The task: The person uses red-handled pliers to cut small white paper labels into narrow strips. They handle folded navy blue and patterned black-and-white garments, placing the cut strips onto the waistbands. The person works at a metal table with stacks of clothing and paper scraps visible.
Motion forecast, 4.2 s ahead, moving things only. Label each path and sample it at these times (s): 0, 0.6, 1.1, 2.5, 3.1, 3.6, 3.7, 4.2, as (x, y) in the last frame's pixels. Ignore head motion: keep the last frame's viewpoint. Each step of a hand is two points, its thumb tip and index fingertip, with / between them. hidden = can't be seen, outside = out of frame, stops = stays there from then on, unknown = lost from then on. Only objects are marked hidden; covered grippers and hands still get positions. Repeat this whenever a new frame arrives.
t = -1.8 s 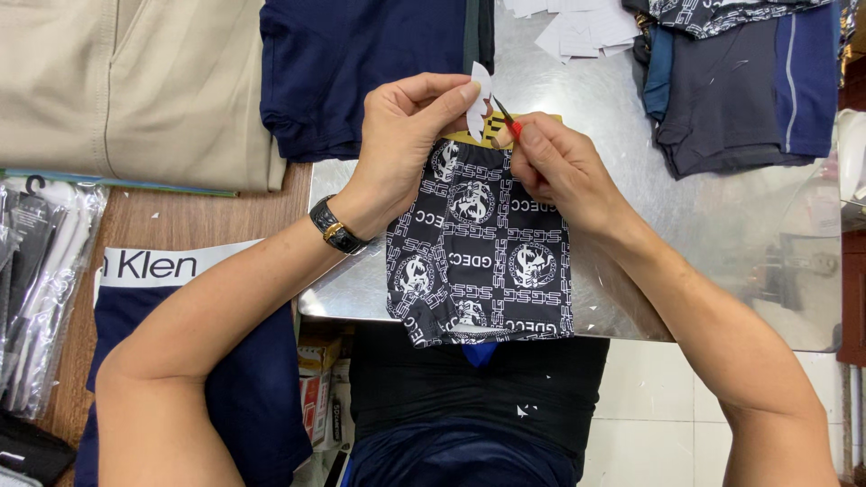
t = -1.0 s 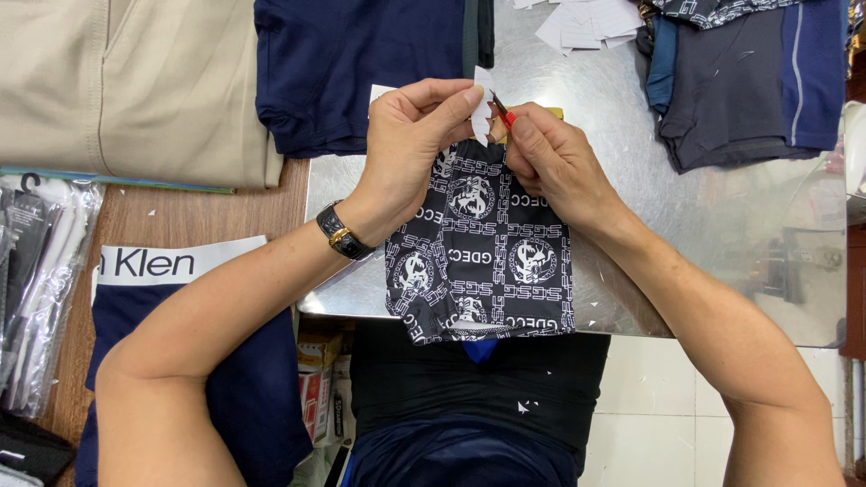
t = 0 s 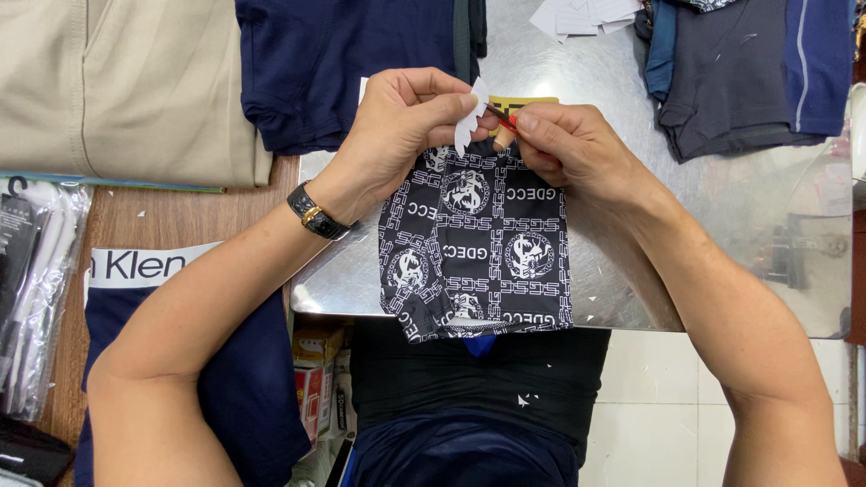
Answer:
red-handled snips: (511, 120) (602, 67) (608, 85) stops
notched white paper label: (470, 115) (468, 97) (484, 112) (498, 126) (604, 105) (581, 111) (573, 111) (567, 116)
left hand: (467, 95)/(477, 96) (462, 84)/(472, 80) (488, 122)/(482, 91) (486, 135)/(491, 88) (518, 152)/(539, 107) (518, 149)/(550, 95) (516, 151)/(547, 101) (525, 143)/(536, 114)
right hand: (526, 117)/(496, 142) (581, 71)/(585, 60) (503, 119)/(501, 111) (532, 125)/(532, 78) (628, 100)/(637, 83) (614, 105)/(622, 85) (599, 107)/(607, 87) (573, 113)/(596, 76)

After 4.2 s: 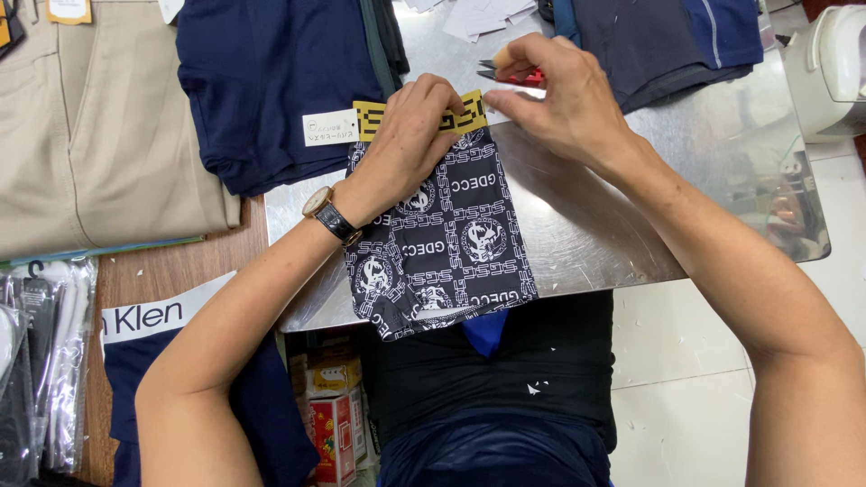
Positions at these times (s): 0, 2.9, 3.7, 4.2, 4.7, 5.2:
black-and-white boxers with yellow waistband: (441, 216) (270, 71) stops
black-and-white boxers with yellow waistband: hidden hidden outside (635, 193) (459, 235) (449, 219)
notched white paper label: (498, 106) outside stops
left hand: (456, 137)/(456, 110) (424, 76)/(429, 56) (427, 62)/(437, 22) (418, 151)/(419, 106) (427, 151)/(407, 97) (489, 220)/(487, 139)

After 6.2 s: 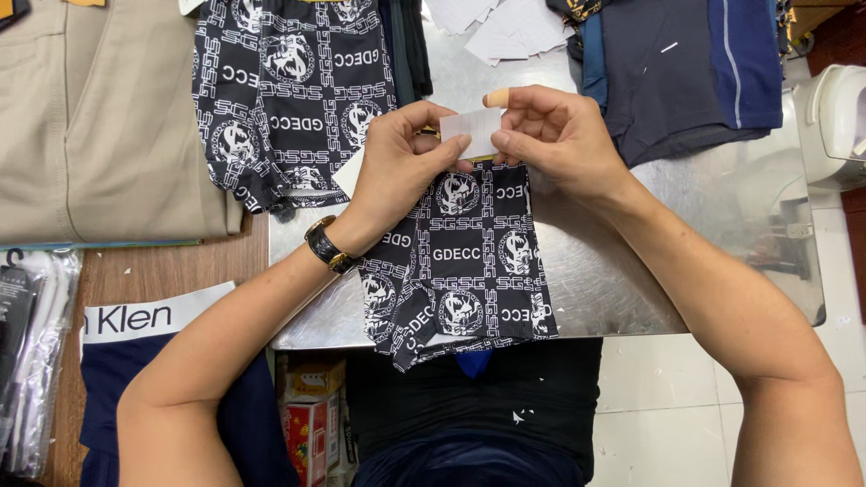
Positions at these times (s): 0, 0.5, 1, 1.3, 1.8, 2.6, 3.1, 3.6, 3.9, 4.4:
red-handled snips: (537, 101) (537, 101) (537, 101) (537, 101) (537, 101) (537, 101) (537, 101) (542, 106) (540, 76) (489, 141)
white paper label: (471, 133) (485, 142) (479, 144) (480, 145) (497, 148) (486, 148) (477, 137) (457, 116) (450, 99) (443, 83)
left hand: (465, 141)/(466, 130) (456, 150)/(480, 132) (465, 141)/(471, 127) (463, 138)/(471, 133) (476, 152)/(479, 147) (465, 143)/(471, 140) (464, 137)/(474, 135) (454, 129)/(448, 107) (448, 117)/(449, 106) (441, 106)/(440, 82)
right hand: (500, 135)/(490, 104) (505, 142)/(495, 125) (500, 143)/(494, 125) (500, 139)/(498, 125) (492, 148)/(493, 120) (514, 137)/(516, 101) (486, 165)/(494, 154) (542, 118)/(548, 79) (544, 102)/(529, 75) (500, 143)/(465, 149)

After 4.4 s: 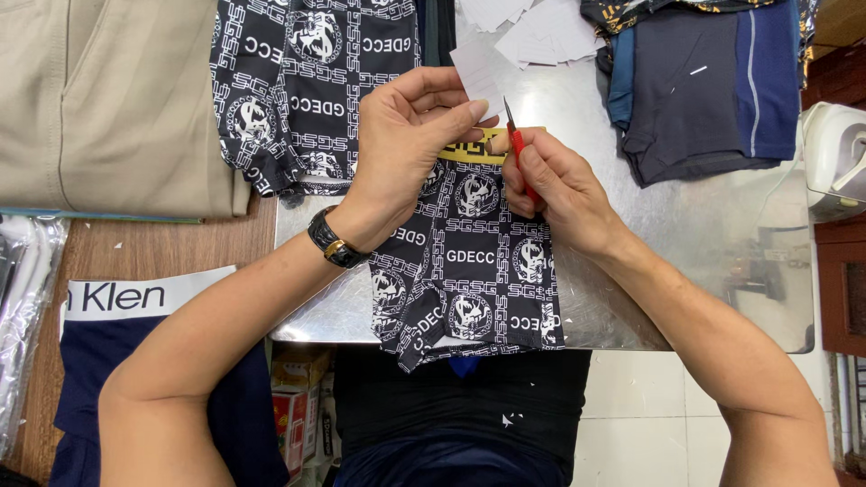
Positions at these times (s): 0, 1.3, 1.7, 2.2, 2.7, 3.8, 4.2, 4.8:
red-handled snips: (518, 146) (511, 145) (514, 144) (515, 144) (515, 146) (518, 141) (519, 141) (553, 126)
white paper label: (480, 81) (491, 99) (494, 103) (495, 106) (495, 108) (502, 125) (503, 130) (491, 137)
left hand: (477, 105)/(476, 80) (488, 122)/(484, 96) (484, 114)/(491, 110) (488, 117)/(494, 114) (485, 114)/(490, 110) (494, 129)/(499, 127) (498, 134)/(502, 137) (483, 123)/(488, 126)
right hand: (530, 149)/(491, 151) (521, 153)/(495, 170) (525, 152)/(496, 169) (527, 152)/(498, 170) (526, 153)/(497, 172) (527, 150)/(501, 169) (528, 150)/(504, 171) (561, 115)/(526, 139)

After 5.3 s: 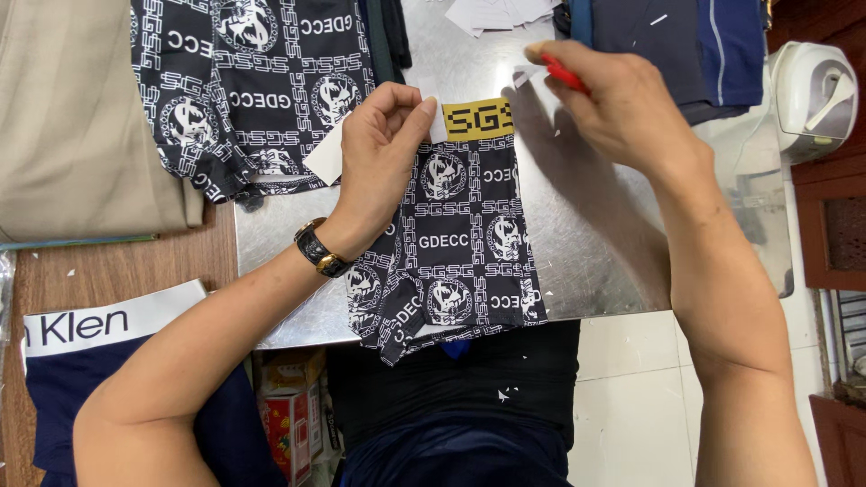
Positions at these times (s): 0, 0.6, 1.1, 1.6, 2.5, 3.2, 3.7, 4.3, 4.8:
red-handled snips: (563, 73) (635, 234) (463, 119) (460, 116) (460, 111) (466, 109) (472, 112) (489, 85) (512, 78)
white paper label: (434, 122) (438, 109) (433, 94) (439, 105) (441, 106) (444, 111) (450, 125) (408, 56) (415, 78)
left hand: (429, 105)/(431, 110) (437, 103)/(445, 99) (427, 92)/(435, 84) (430, 100)/(441, 94) (432, 99)/(442, 92) (438, 102)/(446, 97) (448, 113)/(452, 111) (401, 64)/(410, 52) (408, 73)/(418, 67)
right hand: (552, 84)/(539, 52) (649, 240)/(614, 246) (468, 106)/(453, 136) (466, 111)/(460, 145) (467, 110)/(462, 144) (478, 108)/(471, 149) (483, 111)/(477, 153) (457, 125)/(480, 95) (480, 103)/(505, 105)

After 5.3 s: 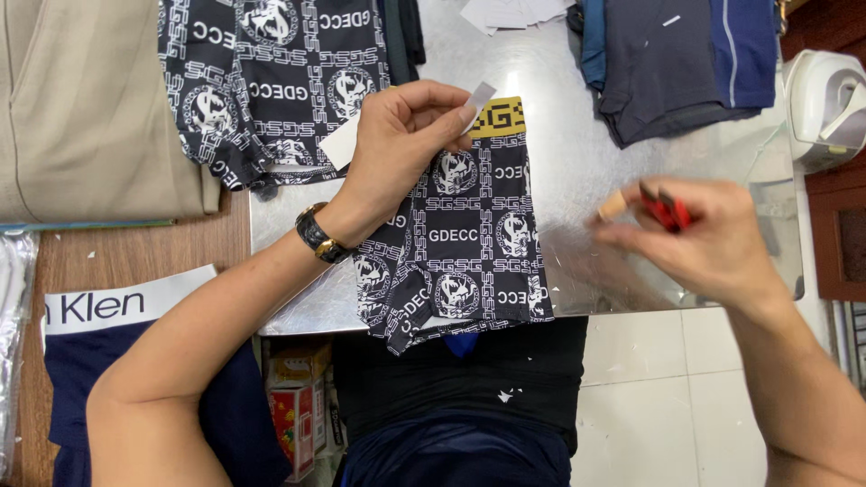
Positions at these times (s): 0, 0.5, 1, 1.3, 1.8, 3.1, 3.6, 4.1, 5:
red-handled snips: (664, 210) (561, 58) (488, 117) (484, 119) (480, 108) (490, 104) (519, 73) (476, 7) hidden
white paper label: (476, 103) (464, 100) (430, 77) (432, 77) (432, 79) (445, 92) (429, 83) (408, 64) (473, 130)
left hand: (468, 112)/(476, 103) (466, 113)/(471, 99) (437, 81)/(448, 78) (435, 83)/(447, 78) (437, 85)/(446, 77) (453, 95)/(462, 91) (443, 87)/(449, 84) (414, 63)/(423, 67) (469, 136)/(482, 120)
right hand: (599, 240)/(604, 216) (496, 87)/(525, 84) (501, 88)/(466, 124) (495, 95)/(464, 130) (491, 100)/(464, 132) (502, 103)/(493, 142) (523, 81)/(514, 111) (466, 33)/(480, 14) unknown

